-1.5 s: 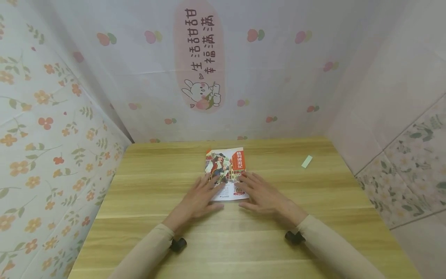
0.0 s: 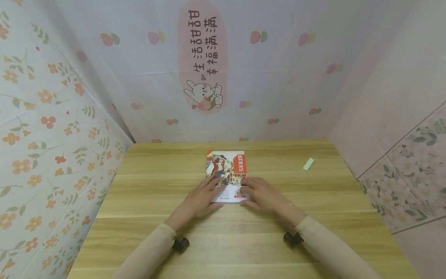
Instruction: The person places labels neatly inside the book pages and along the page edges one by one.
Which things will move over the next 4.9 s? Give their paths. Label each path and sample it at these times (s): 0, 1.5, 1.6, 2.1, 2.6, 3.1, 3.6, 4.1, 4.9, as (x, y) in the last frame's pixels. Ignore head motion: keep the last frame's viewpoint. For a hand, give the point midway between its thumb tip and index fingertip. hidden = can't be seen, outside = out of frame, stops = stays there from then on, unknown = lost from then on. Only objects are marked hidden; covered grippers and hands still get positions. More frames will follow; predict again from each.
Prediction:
left hand: (227, 195) (229, 197) (229, 197) (229, 194) (228, 190) (227, 186) (227, 185) (224, 182) (212, 184)
right hand: (242, 198) (243, 196) (242, 195) (244, 191) (248, 186) (250, 188) (245, 192) (245, 193) unknown

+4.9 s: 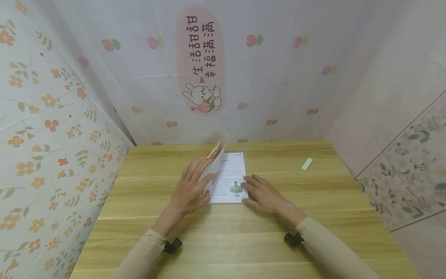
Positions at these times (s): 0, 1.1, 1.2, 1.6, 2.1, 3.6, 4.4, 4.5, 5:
illustrated paperback book: (223, 176) (210, 175) (210, 175) (210, 175) (210, 175) hidden hidden (208, 177) hidden
left hand: (212, 184) (201, 193) (202, 193) (205, 191) (211, 187) unknown

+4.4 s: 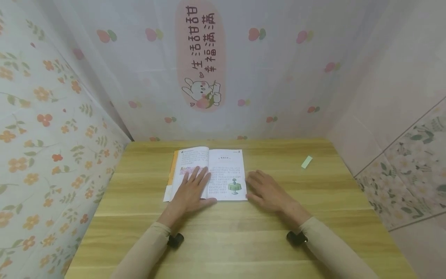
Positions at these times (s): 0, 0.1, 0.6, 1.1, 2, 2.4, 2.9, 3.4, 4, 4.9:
right hand: (249, 187) (252, 186) (270, 180) (287, 171) (306, 164) (309, 162) (309, 162) (308, 162) (308, 162) (310, 157)

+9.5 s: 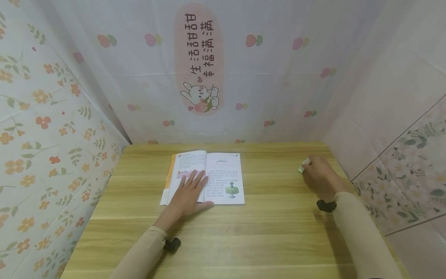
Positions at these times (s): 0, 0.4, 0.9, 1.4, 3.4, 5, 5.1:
pale green sticky label: (305, 164) (305, 163) (305, 163) (305, 163) (284, 166) (259, 174) (257, 174)
right hand: (308, 166) (307, 167) (308, 166) (308, 166) (285, 166) (258, 176) (257, 176)

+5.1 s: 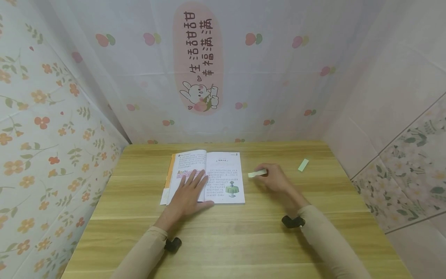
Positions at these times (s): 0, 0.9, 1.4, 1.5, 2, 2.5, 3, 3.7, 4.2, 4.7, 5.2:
pale green sticky label: (257, 173) (247, 176) (245, 177) (244, 177) (243, 177) (243, 177) (243, 177) (242, 177) (242, 177) (239, 178) hidden
right hand: (257, 175) (247, 179) (244, 179) (244, 179) (243, 178) (243, 179) (244, 178) (243, 179) (242, 179) (241, 181) (240, 186)

